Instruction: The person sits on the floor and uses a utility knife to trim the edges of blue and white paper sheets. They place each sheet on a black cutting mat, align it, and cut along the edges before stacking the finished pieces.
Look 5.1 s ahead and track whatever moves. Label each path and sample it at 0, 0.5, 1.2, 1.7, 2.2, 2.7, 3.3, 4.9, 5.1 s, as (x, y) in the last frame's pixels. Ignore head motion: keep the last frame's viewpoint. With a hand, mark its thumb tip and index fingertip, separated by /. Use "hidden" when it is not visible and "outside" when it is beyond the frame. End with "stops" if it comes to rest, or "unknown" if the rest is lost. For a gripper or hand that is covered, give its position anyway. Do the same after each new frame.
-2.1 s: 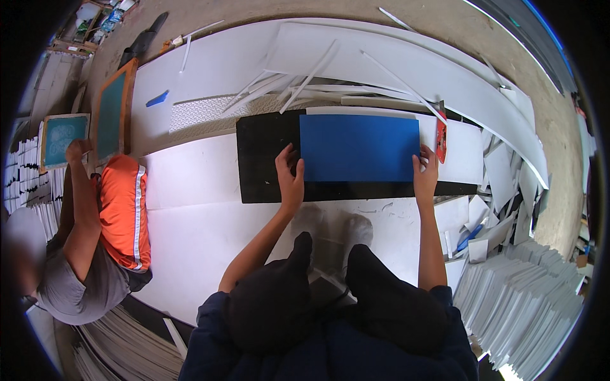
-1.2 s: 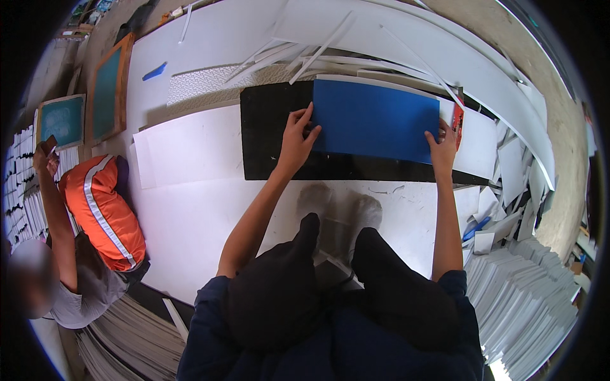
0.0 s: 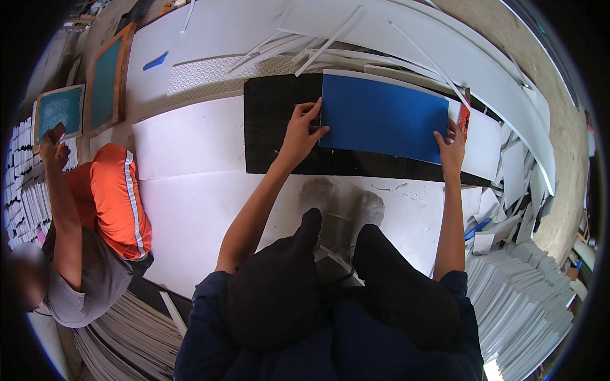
left hand: (327, 129)/(325, 99) (334, 121)/(323, 92) (327, 130)/(316, 105) (328, 145)/(319, 122) (322, 146)/(326, 121) (321, 144)/(317, 118) (323, 144)/(320, 118) (408, 162)/(422, 122) (416, 164)/(429, 124)

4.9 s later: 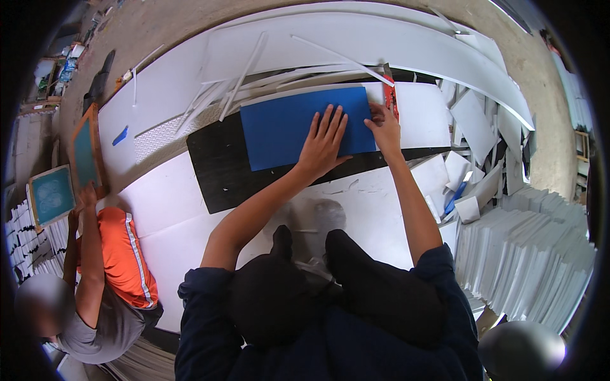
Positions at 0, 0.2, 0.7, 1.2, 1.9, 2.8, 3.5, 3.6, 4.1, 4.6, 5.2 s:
right hand: (365, 122)/(371, 104) (366, 124)/(372, 105) (366, 124)/(371, 105) (368, 129)/(371, 106) (370, 129)/(373, 106) (378, 128)/(382, 107) (373, 127)/(376, 105) (373, 128)/(376, 105) (368, 131)/(372, 107) (363, 132)/(367, 110) (383, 101)/(392, 86)

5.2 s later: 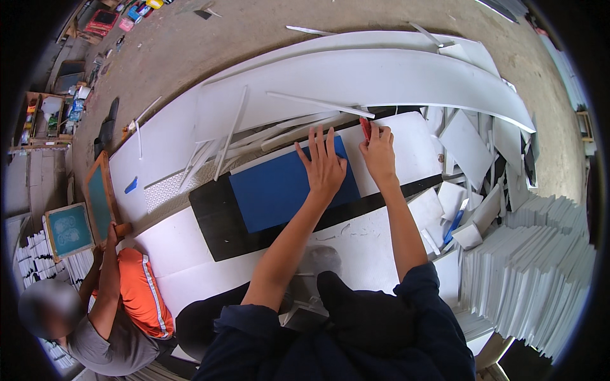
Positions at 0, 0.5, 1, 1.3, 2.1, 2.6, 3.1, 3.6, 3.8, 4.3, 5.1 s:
white sheet: (358, 164) (371, 161) (374, 155) (366, 168) stops
red utility knife: (366, 130) (353, 160) (364, 160) (352, 160) (350, 158) (345, 155) (347, 163) (355, 195) (356, 195) (356, 204) (347, 153)
long thin white strip: (320, 104) (309, 114) (309, 109) (309, 108) (283, 111) stops
left hand: (336, 155)/(330, 135) (334, 160)/(330, 142) (335, 160)/(334, 136) (336, 157)/(331, 139) (334, 154)/(311, 134) (334, 153)/(330, 140) (334, 153)/(331, 140) (334, 154)/(331, 146) (342, 180)/(334, 155) (344, 199)/(334, 157) (348, 205)/(332, 158)
right hand: (367, 141)/(375, 124) (352, 169)/(358, 167) (362, 168)/(369, 166) (352, 170)/(359, 167) (351, 167)/(357, 165) (346, 162)/(351, 161) (350, 171)/(354, 168) (357, 205)/(361, 201) (358, 200)/(362, 197) (358, 210)/(360, 205) (347, 158)/(353, 156)

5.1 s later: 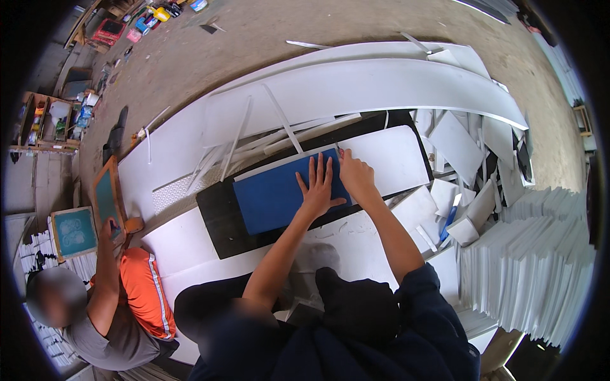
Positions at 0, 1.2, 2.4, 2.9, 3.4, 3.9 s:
red utility knife: (341, 154) (344, 174) (358, 216) (340, 154) (341, 160) (350, 196)
right hand: (342, 159)/(348, 158) (346, 182)/(350, 178) (359, 223)/(364, 222) (340, 160)/(346, 159) (342, 171)/(346, 166) (353, 203)/(356, 198)

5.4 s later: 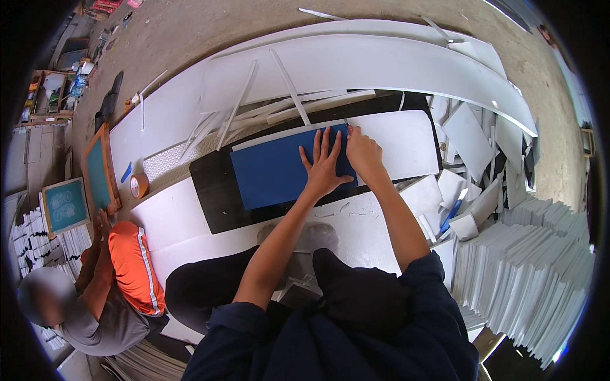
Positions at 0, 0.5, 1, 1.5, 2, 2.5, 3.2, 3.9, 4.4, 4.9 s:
blue rectangular sheet: hidden (293, 165) (294, 164) (295, 164) (296, 163) (296, 163) (296, 163) (287, 145) (222, 126) (258, 149)
white sheet: (371, 131) (371, 131) (371, 131) (371, 131) (371, 131) (286, 139) (269, 147) (208, 176) (104, 179) (262, 205)
red utility knife: (350, 130) (352, 149) (361, 195) (375, 165) (387, 155) (367, 141) (367, 139) (437, 141) (405, 156) (368, 138)
white square offcut: hidden hidden hidden (395, 145) (404, 132) (414, 131) stops
right hand: (350, 136)/(356, 136) (354, 158)/(357, 155) (360, 201)/(365, 200) (364, 178)/(380, 175) (377, 172)/(391, 165) (349, 153)/(364, 152) (349, 152)/(361, 146) (398, 149)/(418, 136) (365, 149)/(385, 142) (340, 150)/(357, 136)

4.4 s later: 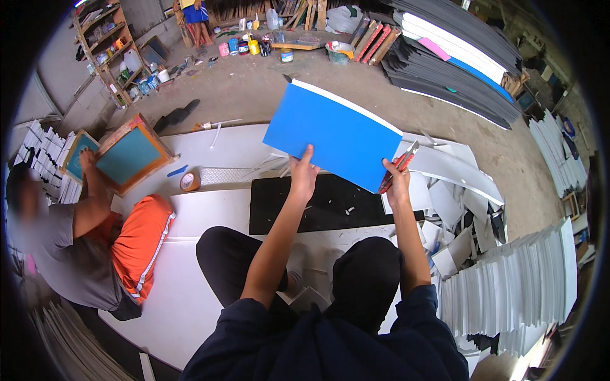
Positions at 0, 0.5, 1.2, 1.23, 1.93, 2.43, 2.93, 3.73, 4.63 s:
blue rectangular sheet: (332, 136) (327, 166) (331, 174) (331, 174) (320, 212) (325, 211) stops
white sheet: (348, 104) (356, 156) (334, 155) (333, 153) (345, 215) (349, 214) (349, 213) (349, 213) (348, 208)
red utility knife: (400, 166) (382, 175) (373, 162) (373, 160) (349, 186) (356, 183) (352, 183) (353, 183) (358, 188)
left hand: (304, 144)/(299, 137) (316, 174)/(304, 159) (318, 180)/(306, 164) (318, 179)/(305, 163) (310, 203)/(298, 185) (314, 203)/(301, 186) (314, 194)/(298, 180) (319, 181)/(314, 171) (305, 222)/(296, 212)
right hand: (384, 161)/(392, 161) (368, 178)/(376, 176) (356, 168)/(364, 167) (356, 167)/(364, 165) (339, 194)/(349, 192) (343, 194)/(352, 188) (344, 194)/(350, 188) (343, 194)/(350, 187) (348, 198)/(356, 194)

